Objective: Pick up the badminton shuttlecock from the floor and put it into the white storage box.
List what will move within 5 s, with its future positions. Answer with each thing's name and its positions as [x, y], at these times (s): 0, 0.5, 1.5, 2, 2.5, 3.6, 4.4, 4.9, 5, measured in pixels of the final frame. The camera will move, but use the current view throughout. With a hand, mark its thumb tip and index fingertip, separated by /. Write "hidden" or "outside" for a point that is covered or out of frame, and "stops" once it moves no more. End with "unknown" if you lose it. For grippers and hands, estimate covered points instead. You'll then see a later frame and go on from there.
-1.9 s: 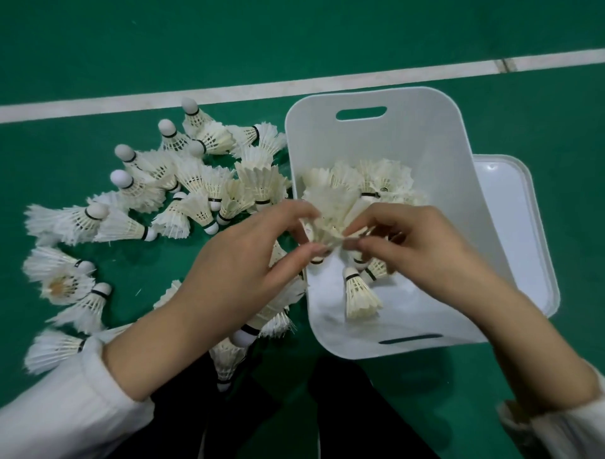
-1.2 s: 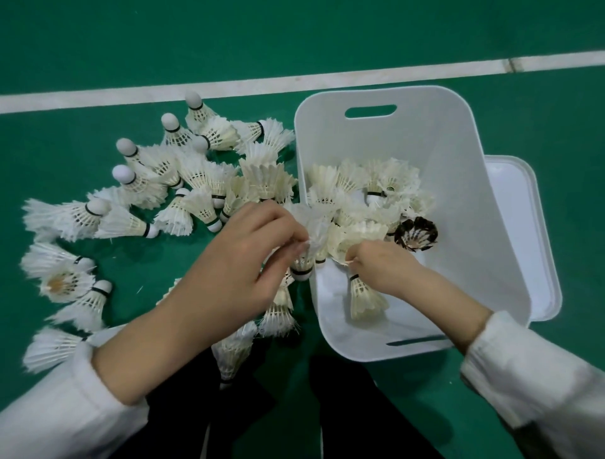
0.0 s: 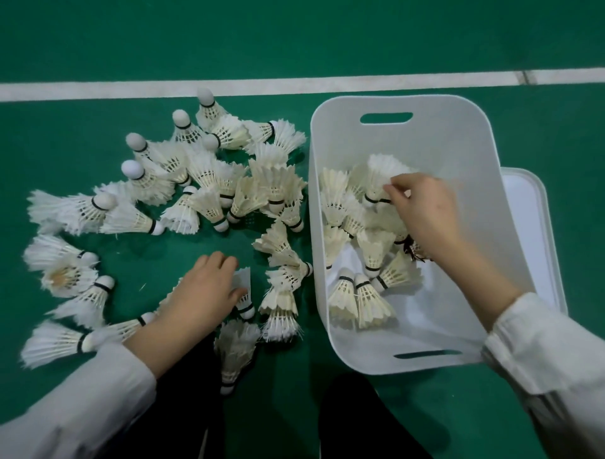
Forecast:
white feather shuttlecock: [383, 178] [382, 197] hidden hidden hidden hidden hidden hidden hidden
white plastic shuttlecock: [243, 292] [236, 286] [158, 266] [173, 252] [187, 247] [219, 187] [342, 269] [348, 264] [349, 263]
stained white feather shuttlecock: [69, 278] [69, 278] [69, 278] [69, 278] [100, 250] [202, 209] [294, 250] [295, 252] [296, 257]
white feather shuttlecock: [88, 303] [88, 303] [88, 303] [87, 296] [134, 273] [161, 288] [223, 329] [225, 336] [224, 336]
left hand: [250, 282]/[237, 260] [237, 285]/[230, 288] [182, 254]/[183, 243] [86, 298]/[64, 331] [112, 264]/[101, 265] [168, 215]/[176, 213] [276, 261]/[284, 251] [282, 264]/[288, 257] [279, 263]/[286, 259]
right hand: [390, 180]/[389, 189] [382, 208]/[385, 209] [222, 272]/[227, 269] [221, 256]/[229, 257] [224, 251]/[231, 254] [263, 192]/[253, 192] [356, 260]/[353, 264] [320, 249]/[303, 233] [291, 273]/[277, 252]

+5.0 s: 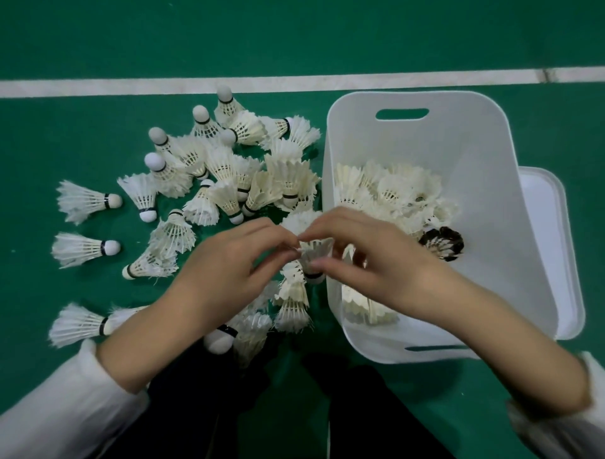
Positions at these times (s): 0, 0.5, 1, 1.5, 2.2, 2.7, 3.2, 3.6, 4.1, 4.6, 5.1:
stained white feather shuttlecock: [312, 246] [455, 229] [444, 276] [443, 279] [441, 284] stops
white feather shuttlecock: [241, 320] [279, 250] [307, 242] [324, 246] [424, 249] [408, 275] hidden hidden hidden hidden hidden
frayed white feather shuttlecock: [250, 331] [250, 331] [250, 331] [250, 331] [250, 331] [256, 328] [256, 300] [255, 266] [242, 232] [250, 227] [253, 227]
white feather shuttlecock: [173, 234] [173, 234] [173, 234] [173, 234] [173, 234] [173, 234] [173, 234] [173, 234] [171, 224] [169, 234] [176, 250]
left hand: [297, 250]/[302, 247] [281, 238]/[274, 226] [304, 253]/[285, 253] [323, 261]/[309, 261] [280, 301]/[280, 284] [274, 334]/[268, 306] [260, 294]/[253, 289] [238, 264]/[236, 262] [197, 252]/[196, 244] [182, 247]/[175, 227] [146, 237]/[171, 232]
right hand: [308, 260]/[294, 240] [457, 243]/[456, 245] [449, 297]/[437, 279] [347, 257]/[323, 215] [436, 265]/[438, 268] [419, 308]/[401, 289] [332, 238]/[320, 236] [234, 258]/[236, 248] [245, 247]/[249, 246] [253, 239]/[257, 241] [255, 239]/[259, 241]

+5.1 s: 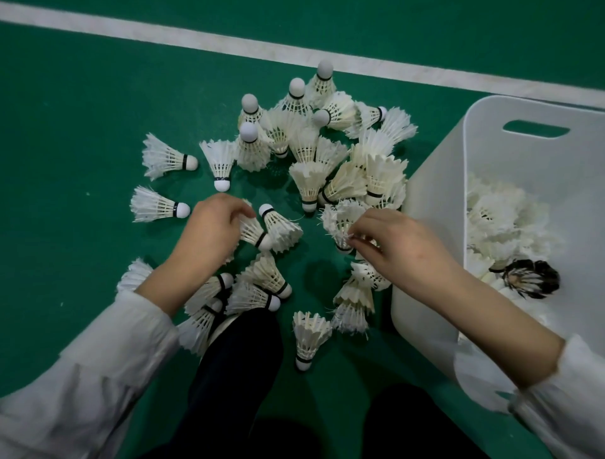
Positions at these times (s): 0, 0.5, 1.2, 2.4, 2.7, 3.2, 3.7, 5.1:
frayed white feather shuttlecock: [342, 223] [343, 225] outside hidden hidden hidden hidden hidden
white feather shuttlecock: [281, 228] [279, 231] [388, 267] [465, 327] [456, 301] [450, 300] [472, 257] hidden
white feather shuttlecock: [250, 228] [258, 196] [362, 207] [446, 229] [536, 230] [448, 278] hidden hidden
left hand: [229, 211]/[251, 210] [287, 239]/[268, 218] [388, 238]/[370, 245] [485, 280]/[458, 262] [478, 259]/[440, 247] [446, 270]/[435, 262] [460, 226]/[449, 236] [362, 288]/[361, 284]
right hand: [349, 238]/[351, 240] [350, 241]/[353, 242] [583, 246]/[569, 243] [492, 264]/[459, 238] [556, 247]/[542, 238] [480, 279]/[447, 271] [537, 309]/[522, 228] [491, 230]/[478, 220]

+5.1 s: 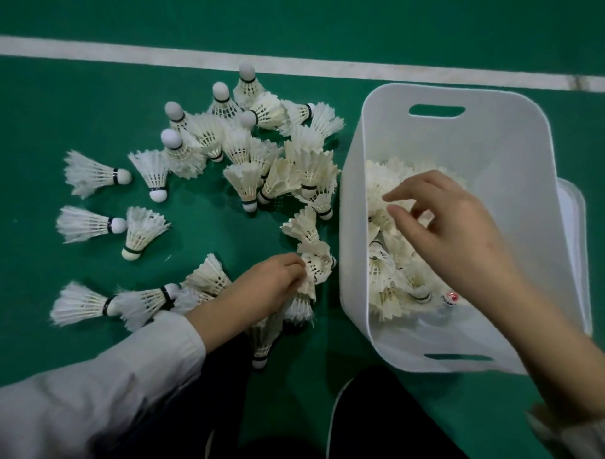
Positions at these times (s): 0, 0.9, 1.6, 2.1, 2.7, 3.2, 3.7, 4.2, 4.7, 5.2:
white feather shuttlecock: [316, 262] [283, 211] [301, 178] [301, 182] [336, 139] [431, 214] [420, 218] [416, 248] [417, 244] [418, 237]
cream feather shuttlecock: [280, 180] [280, 180] [276, 180] [263, 181] [268, 175] [319, 200] [329, 209] [328, 212] [337, 211] [411, 184]
white feather shuttlecock: [244, 185] [241, 182] [237, 234] [238, 236] [232, 249] [274, 269] [284, 275] [283, 276] [288, 282] [310, 256]
left hand: [303, 278]/[304, 275] [232, 174]/[230, 148] [264, 187]/[264, 161] [260, 194]/[256, 191] [259, 194]/[256, 196] [318, 226]/[313, 221] [332, 234]/[323, 227] [328, 235]/[322, 228] [337, 236]/[335, 229] [328, 207]/[325, 150]
right hand: [391, 204]/[382, 197] [281, 219]/[285, 222] [298, 198]/[299, 200] [297, 196]/[298, 200] [349, 141]/[347, 144] [428, 233]/[424, 236] [427, 216]/[422, 220] [427, 246]/[418, 249] [388, 234]/[367, 189] [430, 203]/[430, 198]

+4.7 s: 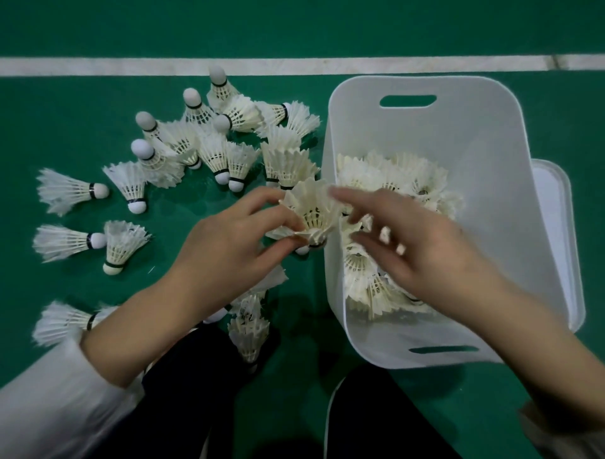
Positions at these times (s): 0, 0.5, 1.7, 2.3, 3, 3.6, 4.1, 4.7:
cream feather shuttlecock: [308, 210] [377, 177] hidden hidden hidden hidden hidden hidden
white feather shuttlecock: [260, 286] [277, 259] [310, 209] [416, 156] [409, 221] hidden hidden hidden
cream feather shuttlecock: [254, 269] [254, 269] [254, 269] [254, 269] [262, 259] [279, 258] [260, 253] [261, 185]
frayed white feather shuttlecock: [244, 301] [244, 301] [244, 301] [244, 301] [243, 282] [242, 262] [215, 256] [186, 251]
left hand: [303, 236]/[303, 229] [288, 208]/[282, 149] [309, 237]/[309, 229] [263, 231]/[253, 208] [270, 269]/[265, 240] [286, 257]/[269, 222] [250, 260]/[237, 214] [253, 230]/[243, 205]
right hand: [354, 230]/[328, 186] [391, 196]/[390, 191] [334, 223]/[327, 212] [426, 176]/[432, 177] [410, 226]/[410, 230] [335, 223]/[322, 210] [269, 267]/[262, 258] [269, 215]/[269, 214]

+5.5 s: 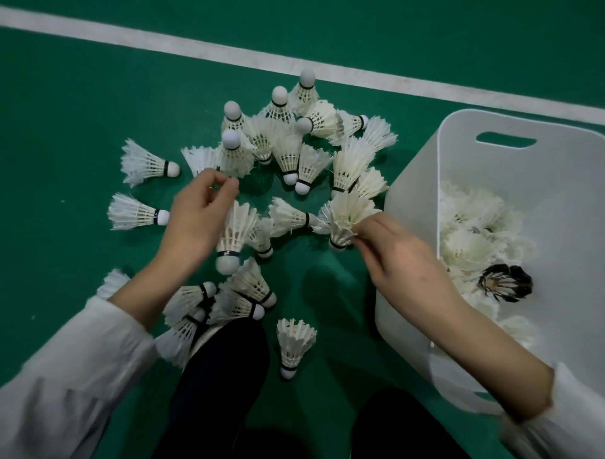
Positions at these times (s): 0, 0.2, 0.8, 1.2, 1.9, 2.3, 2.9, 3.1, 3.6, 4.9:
cream feather shuttlecock: [346, 220] [346, 219] [347, 219] [349, 207] [553, 249] [523, 280] [549, 286] [561, 288] outside hidden
frayed white feather shuttlecock: [233, 235] [235, 230] [256, 226] [275, 252] [446, 307] [465, 347] [462, 351] [469, 356] [535, 251] [531, 245]
white feather shuttlecock: [259, 138] [259, 138] [275, 154] [302, 165] [469, 203] [507, 248] [505, 253] [510, 251] [526, 194] hidden
left hand: [234, 177]/[238, 190] [261, 178]/[256, 139] [278, 169]/[274, 170] [303, 188]/[293, 190] [498, 236]/[462, 229] [533, 283]/[506, 272] [533, 292]/[507, 276] [543, 298]/[524, 262] [492, 265]/[482, 262] [485, 270]/[497, 241]
right hand: [355, 241]/[354, 238] [354, 240]/[353, 239] [357, 241]/[355, 241] [359, 227]/[350, 227] [563, 269]/[562, 266] [530, 305]/[519, 298] [530, 303]/[547, 248] [534, 288]/[506, 273] [543, 199]/[533, 213] [519, 262]/[518, 254]

